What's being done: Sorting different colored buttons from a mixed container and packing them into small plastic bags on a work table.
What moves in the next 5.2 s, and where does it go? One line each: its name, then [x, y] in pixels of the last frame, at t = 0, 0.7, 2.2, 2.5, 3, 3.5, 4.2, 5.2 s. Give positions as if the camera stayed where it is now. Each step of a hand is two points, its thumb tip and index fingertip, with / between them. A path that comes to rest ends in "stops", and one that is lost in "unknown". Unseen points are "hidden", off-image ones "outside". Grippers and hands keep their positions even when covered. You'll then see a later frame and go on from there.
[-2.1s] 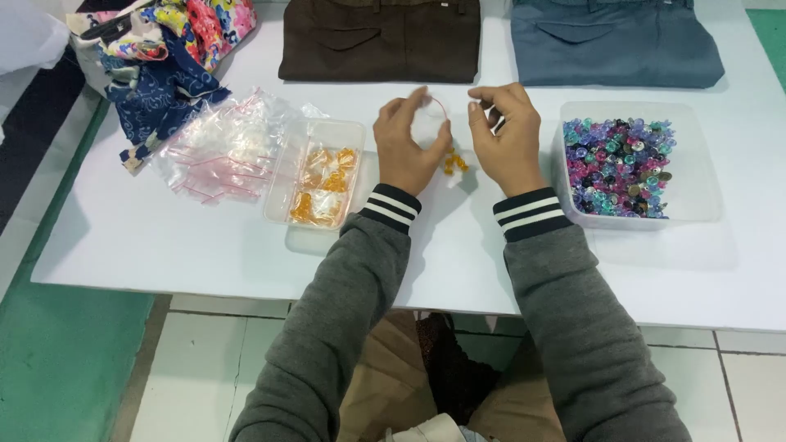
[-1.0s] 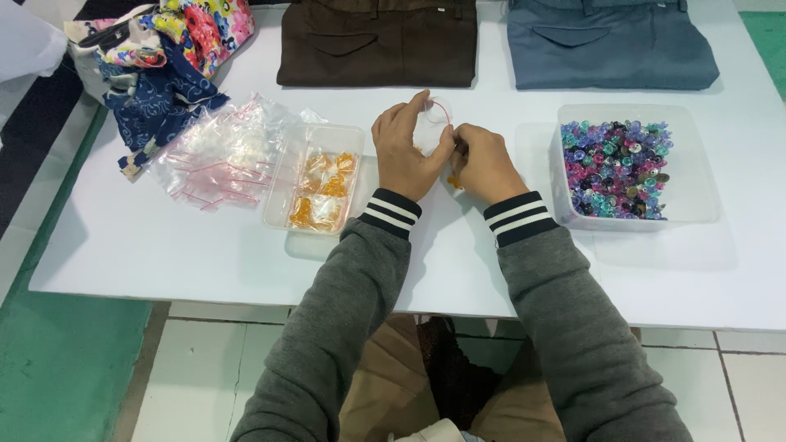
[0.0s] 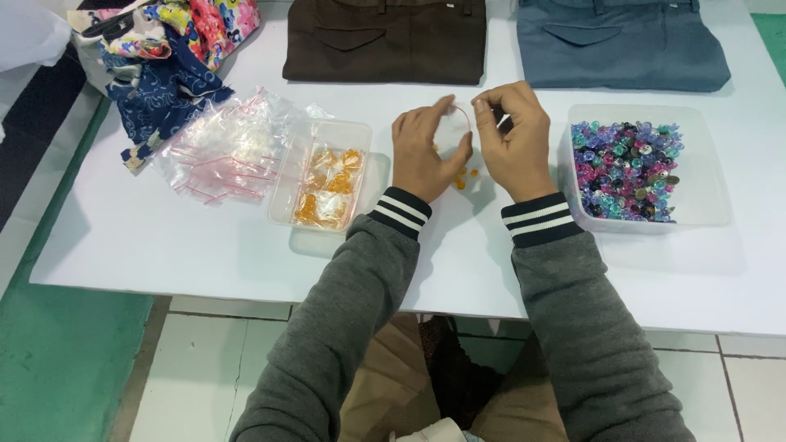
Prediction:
small clear zip bag with red seal: [451, 133] [442, 127] [454, 133] [454, 133] [457, 157] [455, 148] [452, 158] [330, 173]
orange button: hidden [460, 182] [488, 100] hidden hidden hidden hidden hidden
left hand: [469, 135]/[453, 97] [460, 126]/[438, 90] [469, 136]/[454, 99] [474, 136]/[458, 99] [452, 142]/[458, 123] [437, 136]/[436, 130] [459, 167]/[439, 129] [309, 178]/[303, 153]
right hand: [482, 98]/[473, 102] [467, 170]/[460, 159] [487, 103]/[487, 99] [469, 112]/[470, 112] [462, 143]/[457, 136] [453, 166]/[454, 132] [462, 162]/[460, 161] [335, 188]/[338, 154]

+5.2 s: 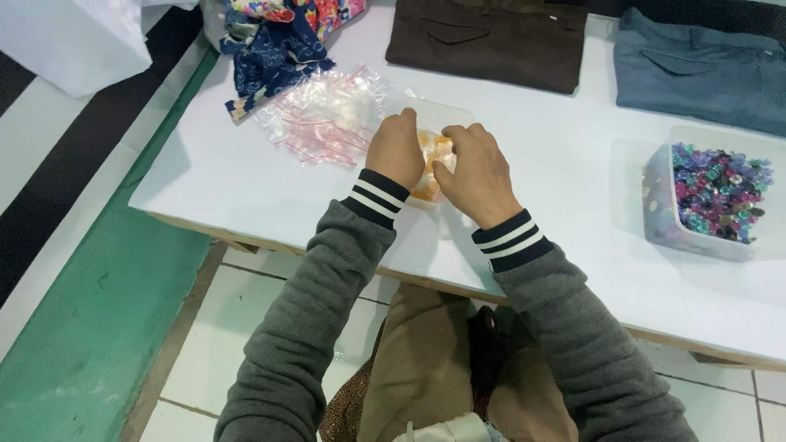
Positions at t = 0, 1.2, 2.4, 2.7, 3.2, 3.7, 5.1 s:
left hand: [410, 153]/[410, 128] [705, 183]/[706, 141] [705, 252]/[695, 218] [705, 243]/[701, 213] [711, 248]/[713, 215] [713, 245]/[725, 209] [721, 190]/[724, 173]
right hand: [437, 165]/[447, 134] [572, 248]/[575, 245] [700, 260]/[769, 279] [691, 279]/[717, 242] [759, 213]/[744, 172] outside [768, 189]/[753, 158]

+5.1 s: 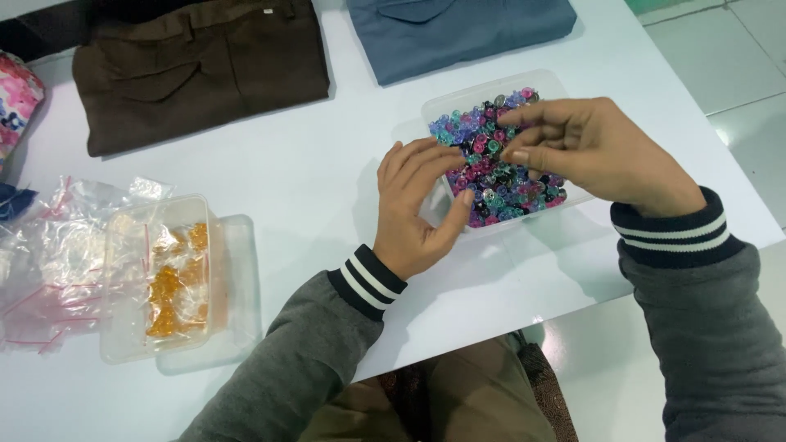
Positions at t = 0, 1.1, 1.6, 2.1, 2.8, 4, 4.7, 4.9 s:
orange button: hidden hidden hidden hidden hidden [504, 144] [416, 161] [396, 165]
left hand: [469, 190]/[465, 166] [466, 184]/[471, 173] [466, 186]/[471, 172] [467, 188]/[471, 175] [468, 188]/[473, 173] [463, 190]/[472, 171] [362, 165]/[363, 150] [348, 180]/[354, 161]
right hand: [518, 157]/[496, 121] [565, 140]/[528, 153] [559, 177]/[516, 184] [542, 158]/[532, 149] [514, 185]/[506, 173] [518, 143]/[508, 126] [482, 134]/[473, 124] [360, 175]/[354, 161]

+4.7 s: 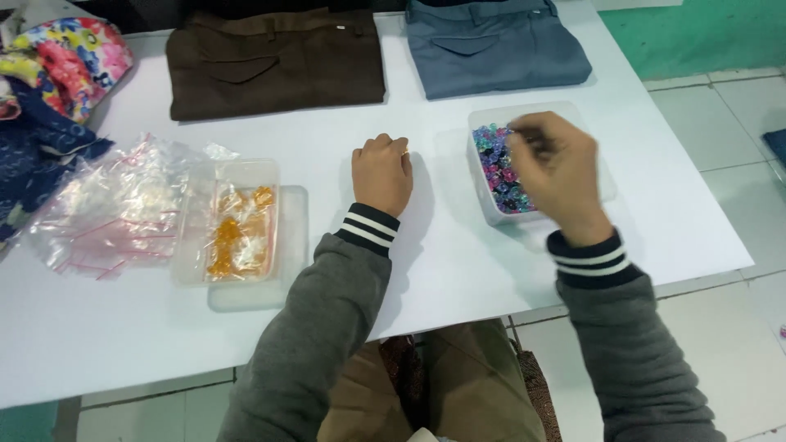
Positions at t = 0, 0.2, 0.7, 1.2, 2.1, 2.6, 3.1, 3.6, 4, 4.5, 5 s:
orange button: [453, 157] [435, 159] [394, 163] [397, 170] stops
left hand: [401, 159]/[403, 147] [384, 172]/[392, 157] [378, 173]/[385, 160] [376, 172]/[379, 152] [515, 202]/[514, 191] [512, 202]/[510, 195] [483, 179]/[498, 153] [479, 180]/[498, 172] [478, 179]/[496, 172] [472, 185]/[494, 175] [477, 179]/[494, 171]
right hand: [515, 136]/[509, 127] [412, 156]/[409, 145] [404, 170]/[396, 156] [402, 174]/[402, 152] [562, 150]/[536, 133] [597, 166]/[550, 166] [546, 158]/[529, 169] [533, 148]/[515, 198] [558, 138]/[546, 210] [534, 145]/[529, 208] [564, 96]/[522, 151]

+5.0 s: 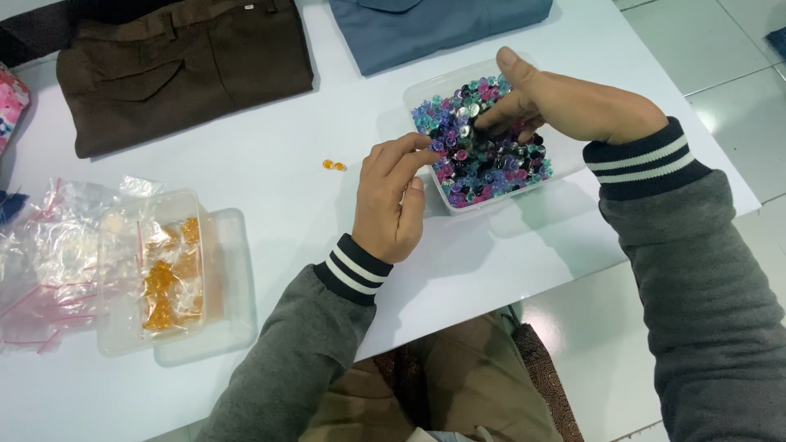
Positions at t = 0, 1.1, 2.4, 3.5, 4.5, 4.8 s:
orange button: hidden hidden [455, 151] hidden [435, 160] [437, 157]
left hand: [416, 176]/[438, 159] [410, 179]/[436, 161] [415, 175]/[431, 148] [409, 175]/[433, 158] [434, 175]/[436, 141] [436, 169]/[439, 149]
right hand: [502, 54]/[474, 124] [489, 119]/[490, 130] [510, 127]/[493, 126] [490, 137]/[494, 134] [440, 166]/[439, 178] [441, 148]/[440, 176]

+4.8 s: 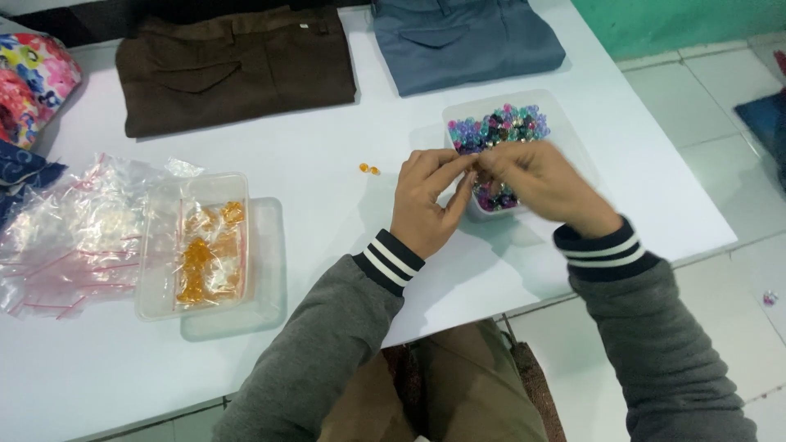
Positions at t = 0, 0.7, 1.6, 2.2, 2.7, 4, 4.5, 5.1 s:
orange button: [475, 163] [464, 166] [466, 167] [463, 168] [444, 172] [366, 189] [366, 189] hidden
left hand: [473, 173]/[479, 156] [464, 172]/[470, 160] [467, 174]/[478, 160] [467, 173]/[473, 163] [446, 178]/[450, 168] [365, 198]/[356, 165] [358, 198]/[356, 177] [431, 199]/[444, 181]
right hand: [480, 156]/[473, 182] [552, 144]/[530, 149] [520, 143]/[521, 139] [545, 117]/[534, 145] [540, 123]/[535, 131] [382, 188]/[379, 172] [390, 188]/[385, 173] [442, 300]/[439, 276]

